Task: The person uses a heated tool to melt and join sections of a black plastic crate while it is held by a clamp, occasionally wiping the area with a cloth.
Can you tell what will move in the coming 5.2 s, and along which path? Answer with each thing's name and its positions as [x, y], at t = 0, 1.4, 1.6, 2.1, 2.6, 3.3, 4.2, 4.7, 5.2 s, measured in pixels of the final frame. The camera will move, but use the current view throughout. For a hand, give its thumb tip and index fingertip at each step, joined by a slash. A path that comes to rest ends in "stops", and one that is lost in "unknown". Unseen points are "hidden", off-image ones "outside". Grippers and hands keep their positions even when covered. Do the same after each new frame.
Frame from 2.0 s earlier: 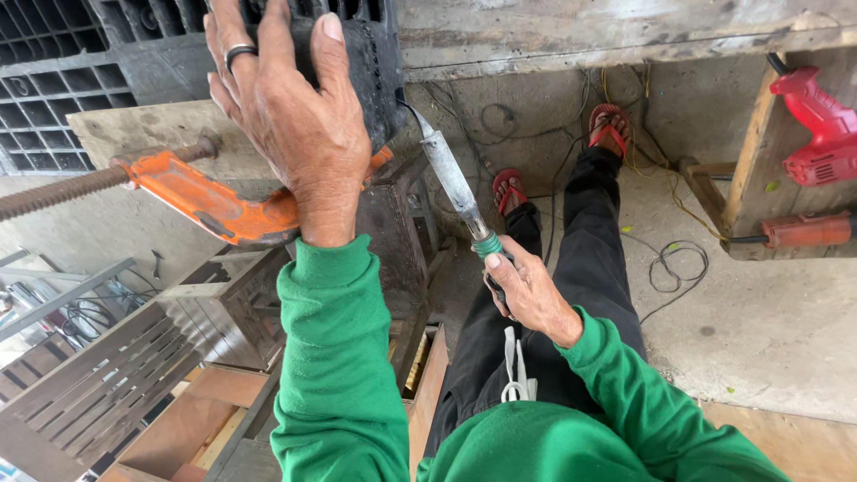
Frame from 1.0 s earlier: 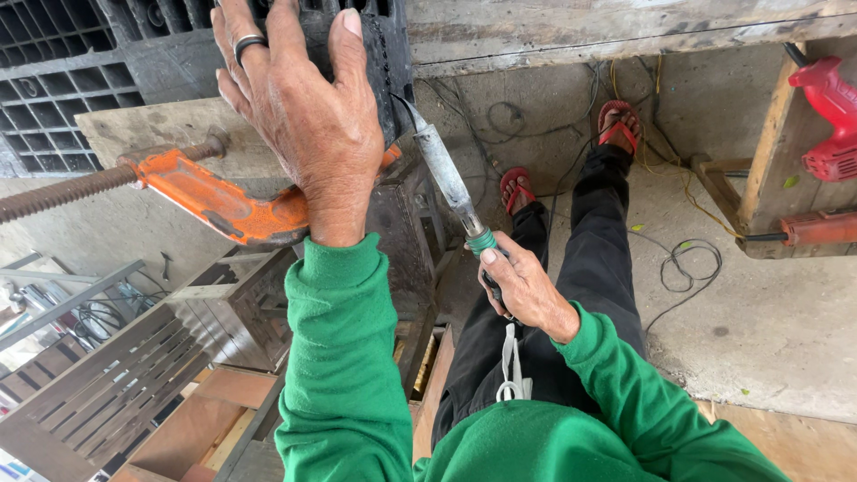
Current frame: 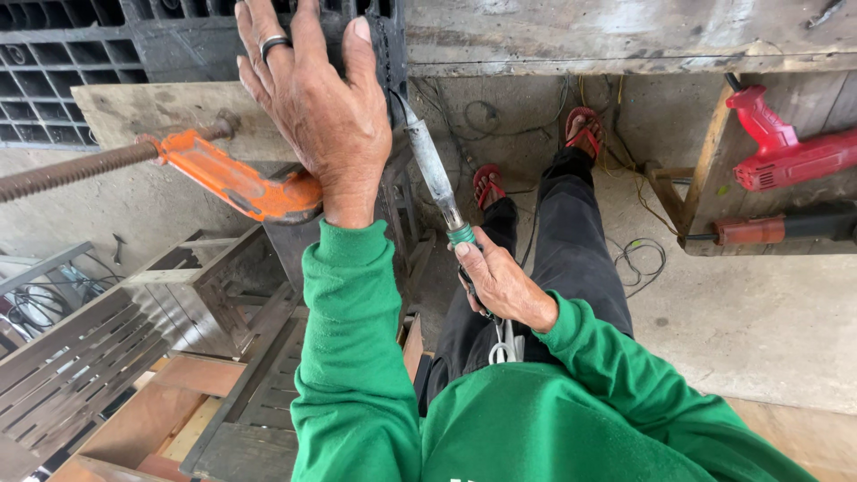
soldering iron with green handle: [443, 195] [449, 196] [449, 196] [449, 196] [450, 194] [472, 182] [464, 216] [460, 213] [448, 222]
left hand: [360, 24]/outside [360, 36]/[310, 1] [364, 37]/[311, 0] [366, 38]/outside [365, 35]/outside [370, 48]/[322, 15] [378, 38]/[325, 3] [381, 40]/[326, 4] [383, 42]/[319, 3]
right hand: [461, 245]/[449, 247] [467, 243]/[464, 244] [468, 243]/[467, 232] [467, 243]/[466, 232] [469, 242]/[470, 229] [499, 221]/[501, 227] [490, 263]/[475, 263] [488, 257]/[469, 261] [466, 270]/[447, 276]

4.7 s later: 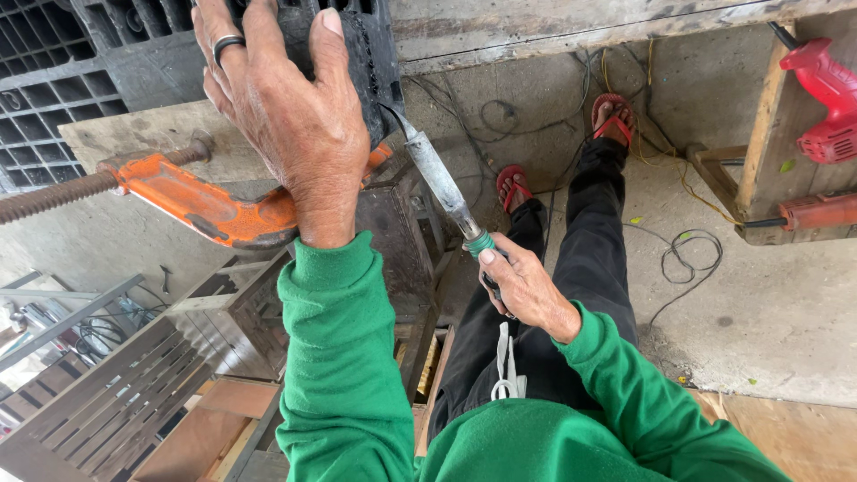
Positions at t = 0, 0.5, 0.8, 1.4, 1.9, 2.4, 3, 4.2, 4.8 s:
soldering iron with green handle: [454, 205] [440, 214] [439, 216] [439, 214] [440, 212] [446, 213] [445, 212] [453, 203] [450, 208]
left hand: [328, 20]/outside [331, 22]/outside [328, 23]/outside [331, 27]/outside [331, 30]/outside [325, 27]/[276, 5] [319, 34]/[268, 7] [316, 37]/[257, 15] [318, 38]/[258, 13]
right hand: [484, 249]/[469, 255] [460, 264]/[445, 272] [457, 265]/[444, 271] [453, 265]/[443, 264] [455, 263]/[446, 257] [457, 259]/[453, 264] [461, 261]/[465, 264] [473, 250]/[492, 223] [470, 253]/[486, 230]

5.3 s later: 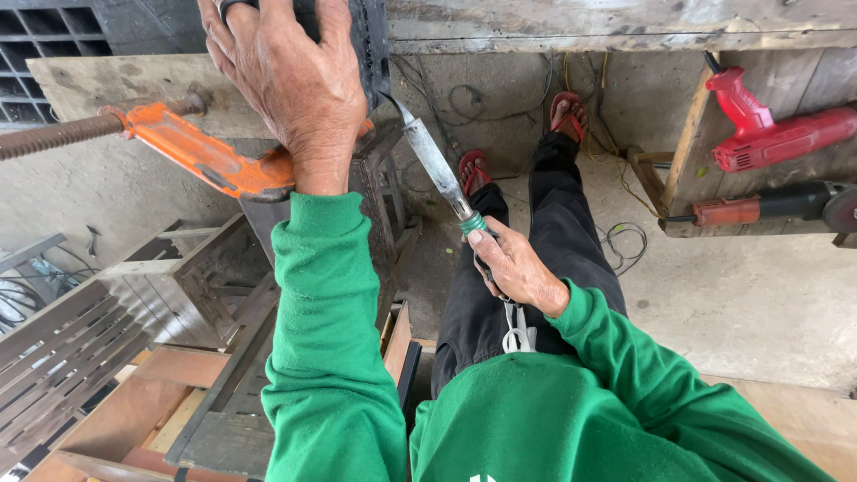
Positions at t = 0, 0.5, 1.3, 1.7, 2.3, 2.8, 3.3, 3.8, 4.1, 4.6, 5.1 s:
left hand: outside outside outside outside [330, 1]/outside [316, 0]/outside [312, 1]/outside [315, 3]/outside outside outside outside
right hand: [474, 230]/[469, 247] [471, 228]/[465, 242] [462, 233]/[462, 245] [461, 232]/[464, 248] [466, 240]/[467, 239] [474, 234]/[475, 223] [472, 227]/[480, 207] [477, 226]/[482, 208] [475, 225]/[474, 221] [481, 234]/[478, 237] [470, 244]/[461, 250]

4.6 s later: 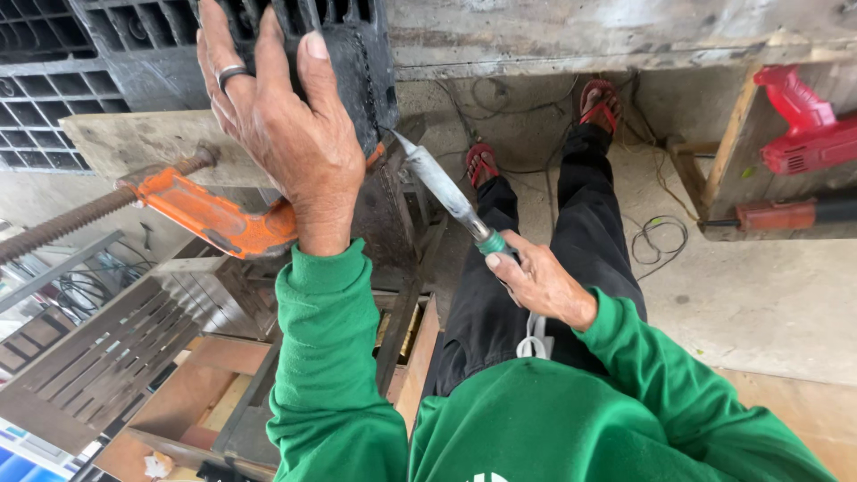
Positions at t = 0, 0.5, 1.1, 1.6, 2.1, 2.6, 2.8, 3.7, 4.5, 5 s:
soldering iron with green handle: [465, 212] [457, 221] [445, 223] [446, 217] [448, 217] [448, 215] [449, 215] [454, 216] [459, 213] [453, 200]
left hand: [316, 41]/[277, 18] [338, 23]/outside [335, 19]/outside [343, 31]/outside [344, 30]/outside [342, 32]/outside [346, 33]/outside [344, 39]/[274, 7] [349, 48]/[289, 23] [310, 20]/outside
right hand: [491, 258]/[491, 259] [481, 268]/[475, 272] [457, 274]/[468, 247] [455, 268]/[465, 245] [457, 268]/[473, 242] [459, 267]/[481, 239] [460, 266]/[481, 237] [467, 266]/[487, 236] [472, 264]/[489, 233] [472, 259]/[471, 255]

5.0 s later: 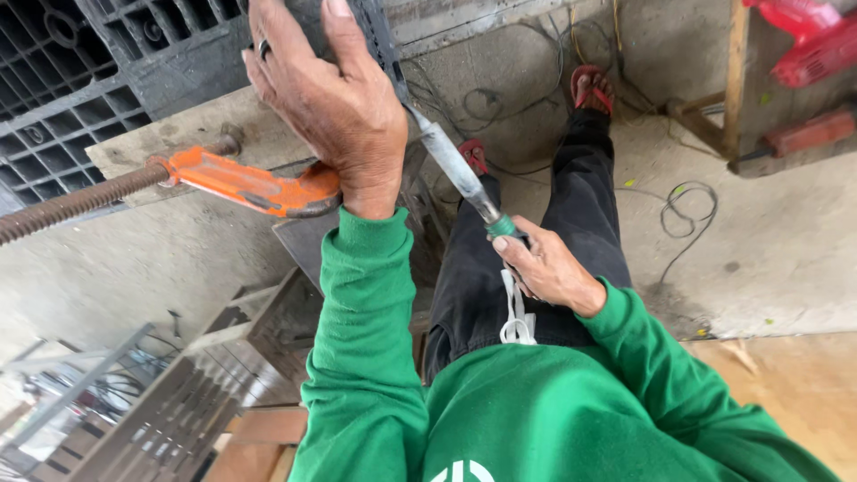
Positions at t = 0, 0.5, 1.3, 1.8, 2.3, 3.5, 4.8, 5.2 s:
soldering iron with green handle: [473, 191] [458, 189] [404, 110] [329, 107] [336, 154] [330, 155] [300, 87] [566, 74]
left hand: [337, 14]/outside [404, 84]/outside [261, 170]/[230, 104] outside unknown
right hand: [500, 244]/[498, 245] [475, 245]/[468, 247] [404, 220]/[402, 188] [364, 216]/[369, 183] [365, 253]/[370, 211] [363, 247]/[367, 210] [330, 206]/[330, 158] [523, 196]/[513, 152]

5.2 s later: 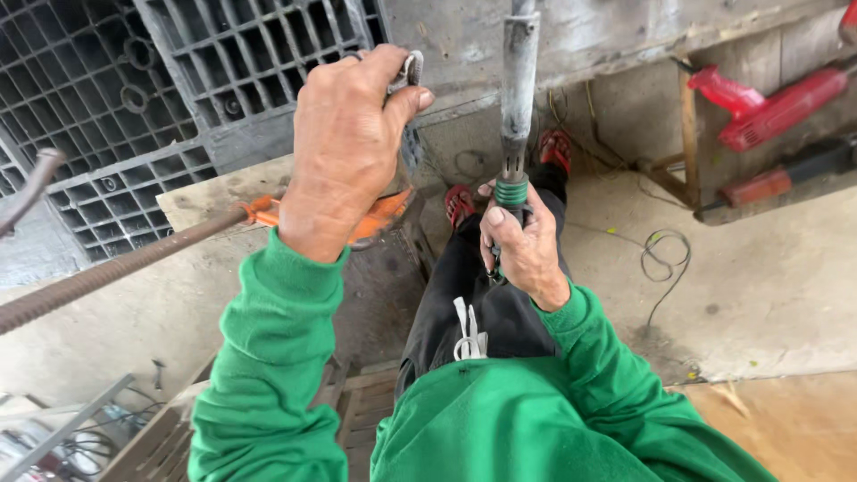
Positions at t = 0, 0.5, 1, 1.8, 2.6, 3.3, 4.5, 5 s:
soldering iron with green handle: [516, 137] [568, 208] [562, 217] [527, 242] [468, 258] [468, 260] [486, 263] [528, 189]
orange C-clamp: [270, 212] [270, 212] [270, 212] [270, 212] [321, 183] [304, 212] [255, 221] [255, 221]
small gray wet cloth: [408, 70] hidden hidden hidden hidden hidden [327, 294] [379, 168]
left hand: [427, 92]/[402, 70] [442, 127]/[438, 122] [459, 164]/[455, 157] [464, 253]/[467, 239] [440, 206]/[424, 204] [397, 228]/[391, 218] [336, 282]/[319, 261] [399, 186]/[356, 133]
right hand: [492, 211]/[486, 190] [553, 267]/[539, 251] [550, 272]/[535, 257] [526, 297]/[508, 284] [479, 312]/[469, 307] [476, 312]/[471, 314] [492, 315]/[482, 312] [521, 253]/[528, 233]

